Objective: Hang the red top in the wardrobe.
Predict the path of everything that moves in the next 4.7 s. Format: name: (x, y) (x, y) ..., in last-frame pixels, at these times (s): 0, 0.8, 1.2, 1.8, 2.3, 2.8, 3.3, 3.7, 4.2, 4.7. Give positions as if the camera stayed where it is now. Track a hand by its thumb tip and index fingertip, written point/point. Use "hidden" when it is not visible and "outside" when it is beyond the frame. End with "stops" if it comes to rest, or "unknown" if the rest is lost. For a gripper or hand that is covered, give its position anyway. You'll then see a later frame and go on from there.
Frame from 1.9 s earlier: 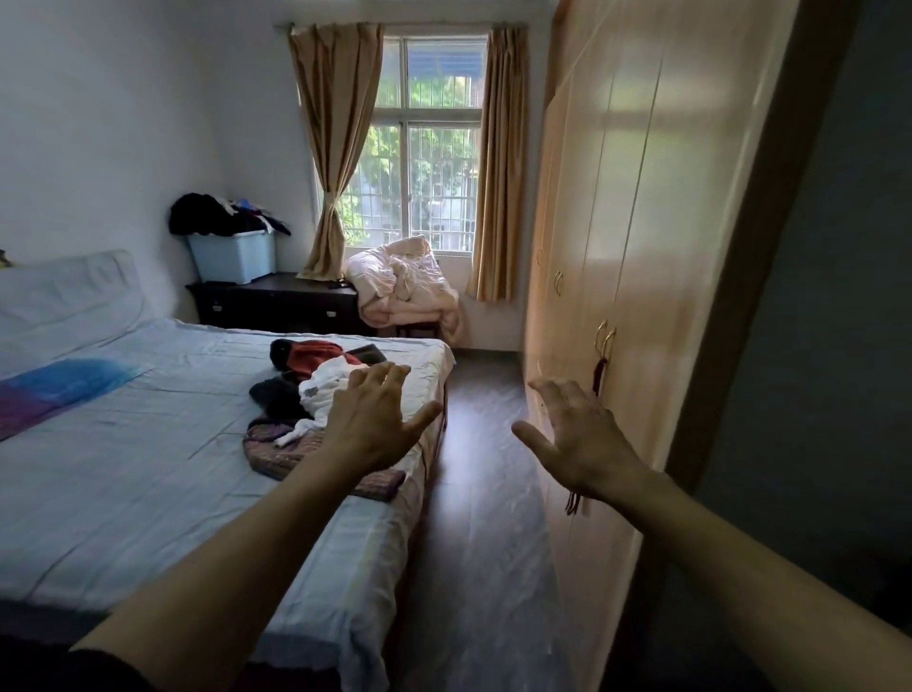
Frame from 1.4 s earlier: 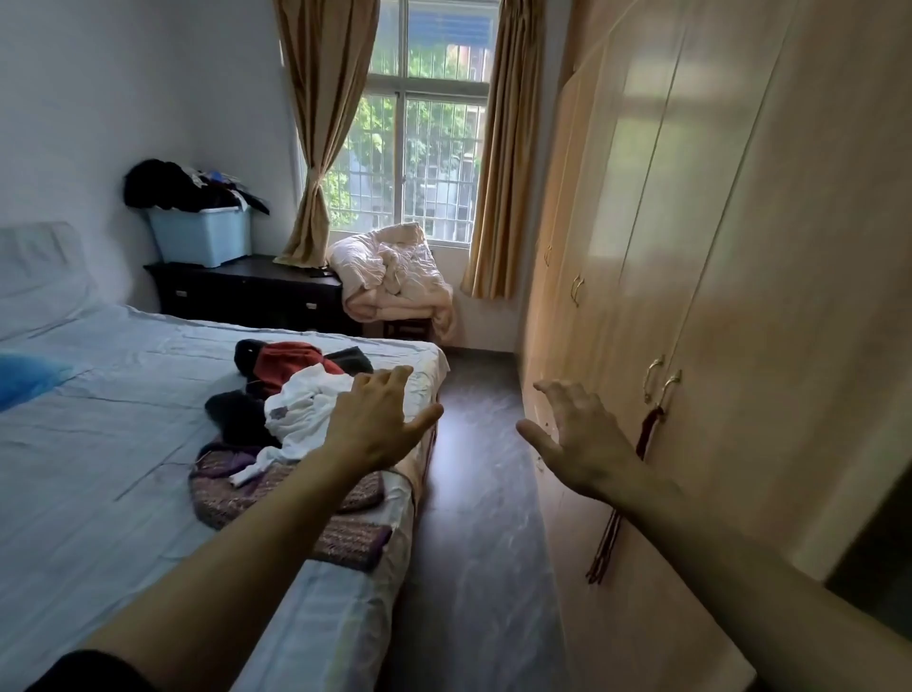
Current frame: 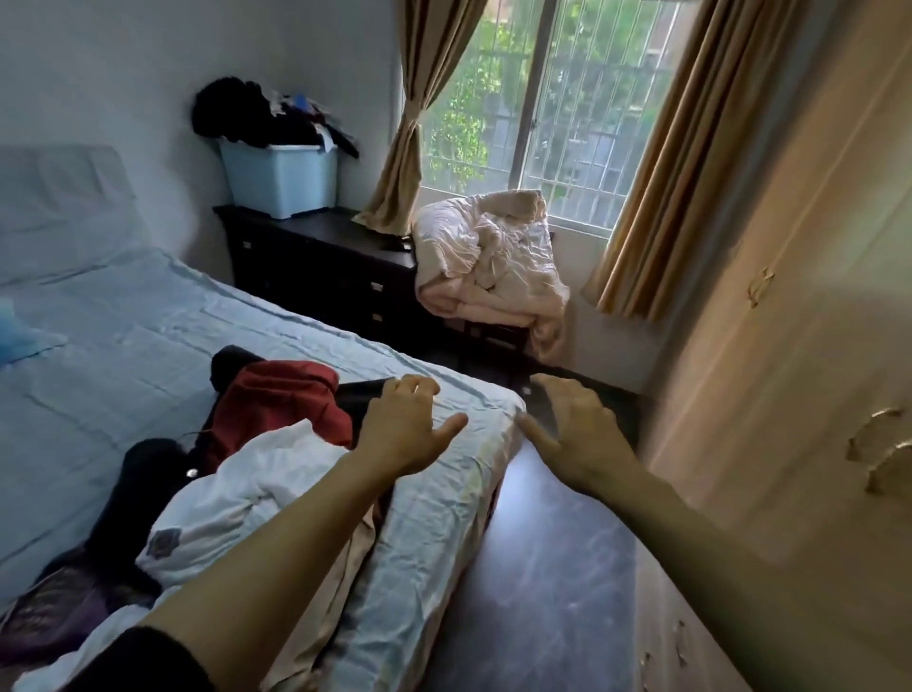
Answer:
red patterned top on a hanger: (278, 404) (278, 404) (278, 404) (278, 404) (278, 404) (287, 408) (289, 421) (282, 402) (299, 329) (385, 243)
left hand: (465, 415)/(434, 388) (375, 360)/(342, 361) (310, 361)/(282, 366) (311, 347)/(288, 353) (268, 363)/(246, 371) (222, 432)/(207, 436) (229, 453)/(206, 456) (228, 424)/(222, 423) (256, 311)/(252, 314) (338, 201)/(332, 200)
right hand: (515, 412)/(532, 375) (437, 325)/(427, 309) (376, 326)/(359, 318) (350, 307)/(332, 303) (297, 322)/(278, 328) (235, 397)/(207, 392) (230, 409)/(226, 410) (236, 368)/(242, 371) (293, 273)/(296, 275) (387, 182)/(387, 186)

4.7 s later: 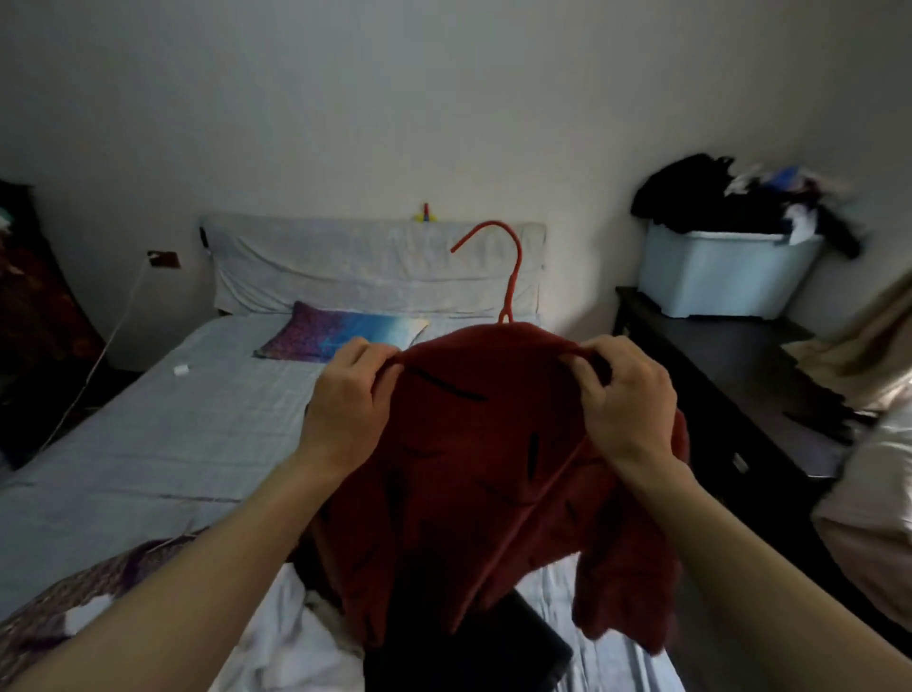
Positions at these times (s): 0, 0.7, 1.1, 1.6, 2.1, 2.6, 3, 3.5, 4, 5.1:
red patterned top on a hanger: (492, 471) outside outside outside hidden hidden hidden hidden hidden hidden
left hand: (395, 363)/(397, 356) (607, 486)/(619, 473) (864, 640)/(878, 596) unknown
right hand: (569, 350)/(575, 358) outside unknown

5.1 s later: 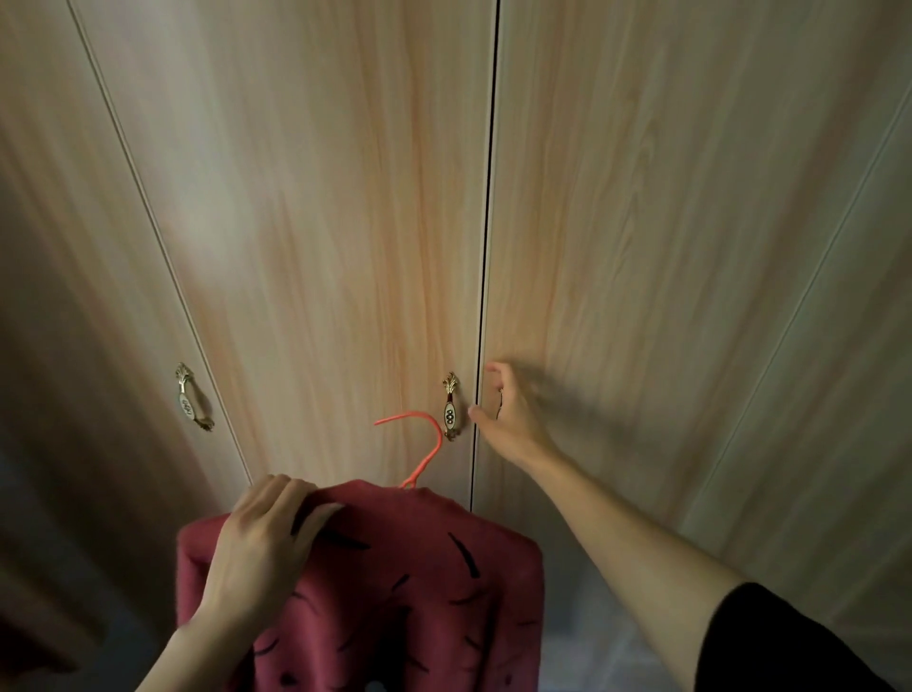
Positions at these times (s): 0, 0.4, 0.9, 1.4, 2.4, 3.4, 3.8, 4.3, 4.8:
red patterned top on a hanger: (378, 592) (346, 613) outside outside outside (609, 610) (565, 508) (615, 486) (631, 616)
right wooden wardrobe door: (648, 271) (655, 303) (850, 320) outside outside stops
left wooden wardrobe door: (321, 257) (321, 257) (321, 257) (321, 257) (321, 257) (321, 257) (324, 194) (350, 201) (263, 178)
left hand: (335, 494)/(315, 504) (305, 486)/(288, 491) (399, 583)/(379, 554) outside/(569, 636) outside/(794, 661) (571, 375)/(563, 374) (517, 325)/(507, 296) (495, 311)/(500, 287) (469, 367)/(482, 332)
right hand: (469, 408)/(485, 366) (465, 437)/(514, 406) (633, 598)/(679, 568) outside outside (770, 449)/(774, 472) (682, 392)/(683, 409) (716, 366)/(719, 379) (779, 431)/(783, 450)

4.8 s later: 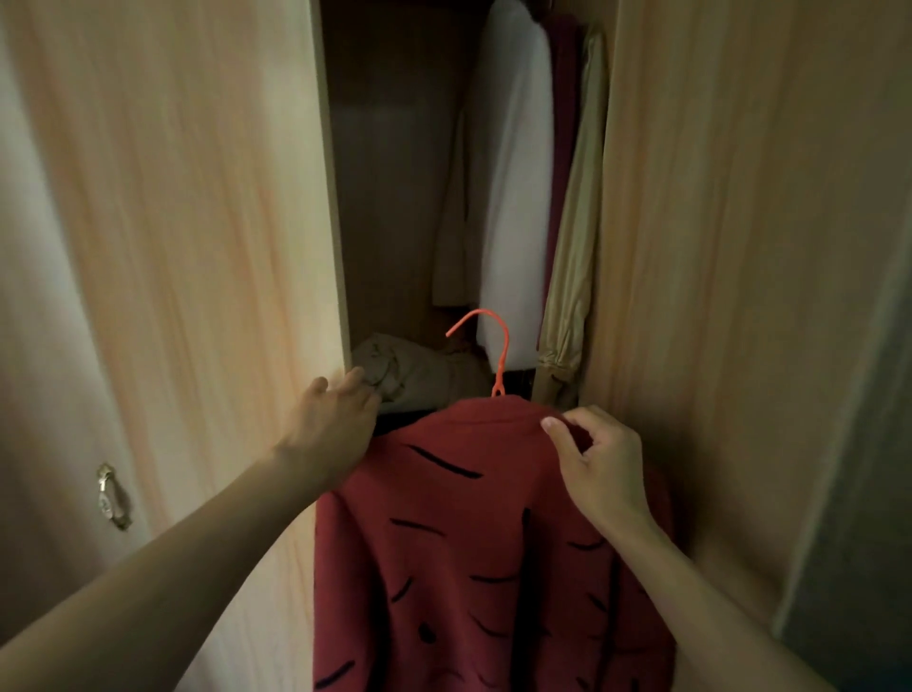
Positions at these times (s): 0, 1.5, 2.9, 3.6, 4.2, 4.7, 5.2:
red patterned top on a hanger: (484, 556) outside (364, 357) (357, 214) (393, 151) (429, 96) (477, 109)
left wooden wardrobe door: (214, 300) outside outside outside hidden hidden hidden
left hand: (367, 413)/(375, 390) outside (221, 203)/(224, 195) (301, 108)/(301, 105) (333, 58)/(334, 60) outside (444, 34)/(448, 32)
right hand: (547, 420)/(552, 431) (126, 578)/(155, 627) (467, 218)/(465, 218) (439, 114)/(437, 112) (440, 61)/(438, 60) (478, 3)/(474, 2) (506, 8)/(503, 10)

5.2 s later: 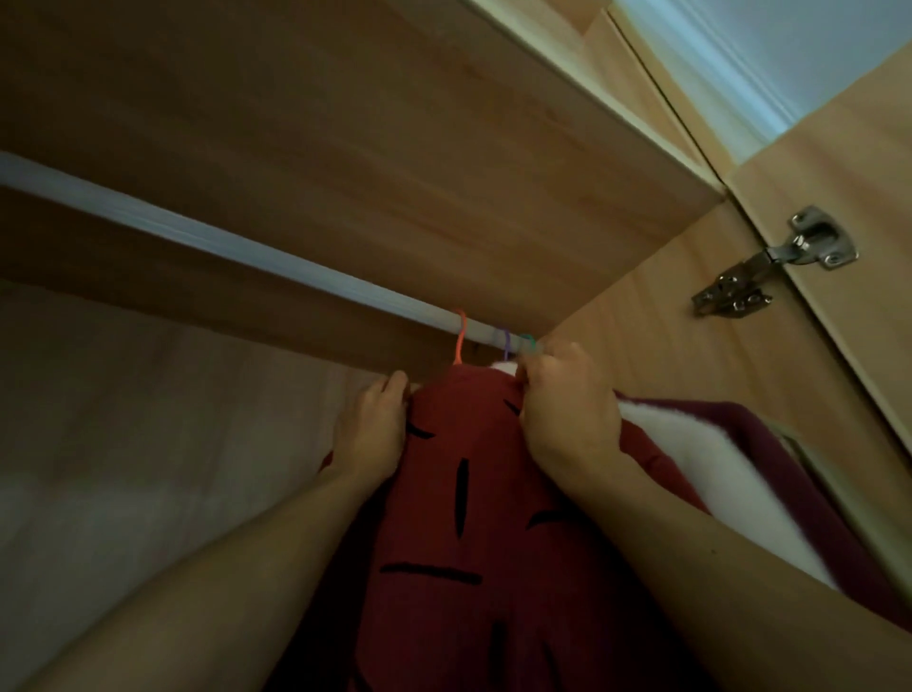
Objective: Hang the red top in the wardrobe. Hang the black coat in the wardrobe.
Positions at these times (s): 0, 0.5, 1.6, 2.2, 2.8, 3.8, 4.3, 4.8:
red patterned top on a hanger: (470, 542) (504, 606) outside outside outside hidden hidden hidden
left hand: (397, 401)/(404, 399) (473, 510)/(432, 467) outside unknown
right hand: (540, 377)/(529, 379) (536, 625)/(541, 500) outside unknown

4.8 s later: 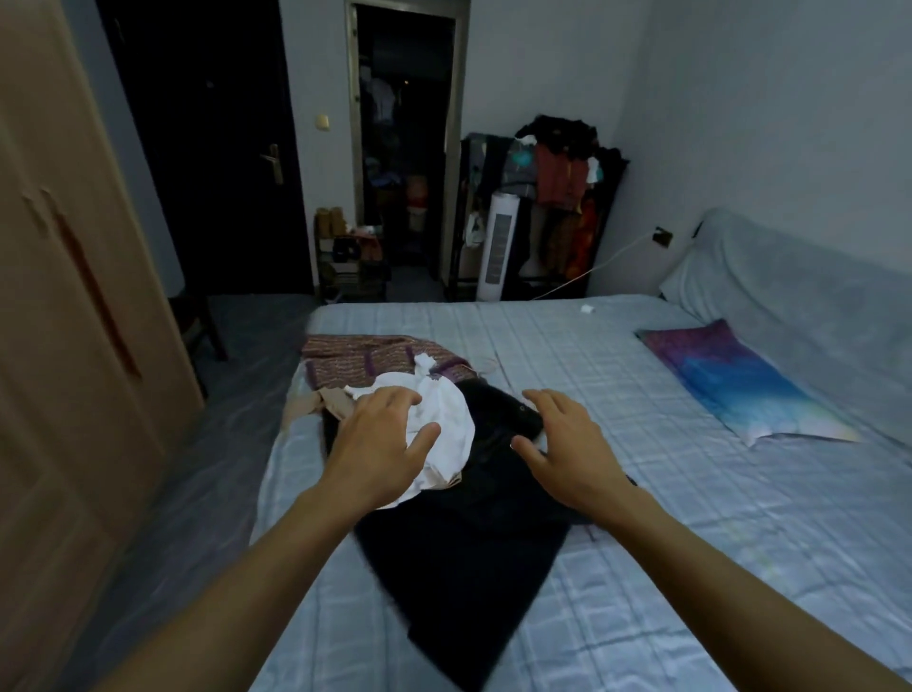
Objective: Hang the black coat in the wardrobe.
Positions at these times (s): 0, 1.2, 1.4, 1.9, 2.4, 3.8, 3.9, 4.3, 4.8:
black coat: (477, 535) (477, 535) (477, 535) (516, 504) (522, 507) (568, 605) (565, 604) (558, 581) (558, 581)
white printed T-shirt: (428, 428) (428, 428) (428, 428) (428, 428) (428, 428) (477, 509) (475, 510) (471, 494) (458, 467)
beige top: (325, 404) (325, 404) (325, 404) (325, 404) (325, 404) (325, 404) (325, 404) (325, 404) (448, 599)
left hand: (436, 424)/(417, 402) (518, 401)/(507, 391) (513, 416)/(504, 408) (510, 444)/(503, 437) (513, 475)/(505, 445) (529, 575)/(523, 535) (526, 589)/(519, 541) (481, 500)/(483, 493) (457, 476)/(453, 453)
right hand: (514, 438)/(527, 393) (582, 415)/(584, 398) (558, 425)/(562, 413) (513, 459)/(532, 452) (518, 461)/(523, 457) (593, 567)/(605, 535) (570, 566)/(581, 532) (526, 550)/(533, 526) (503, 533)/(500, 527)

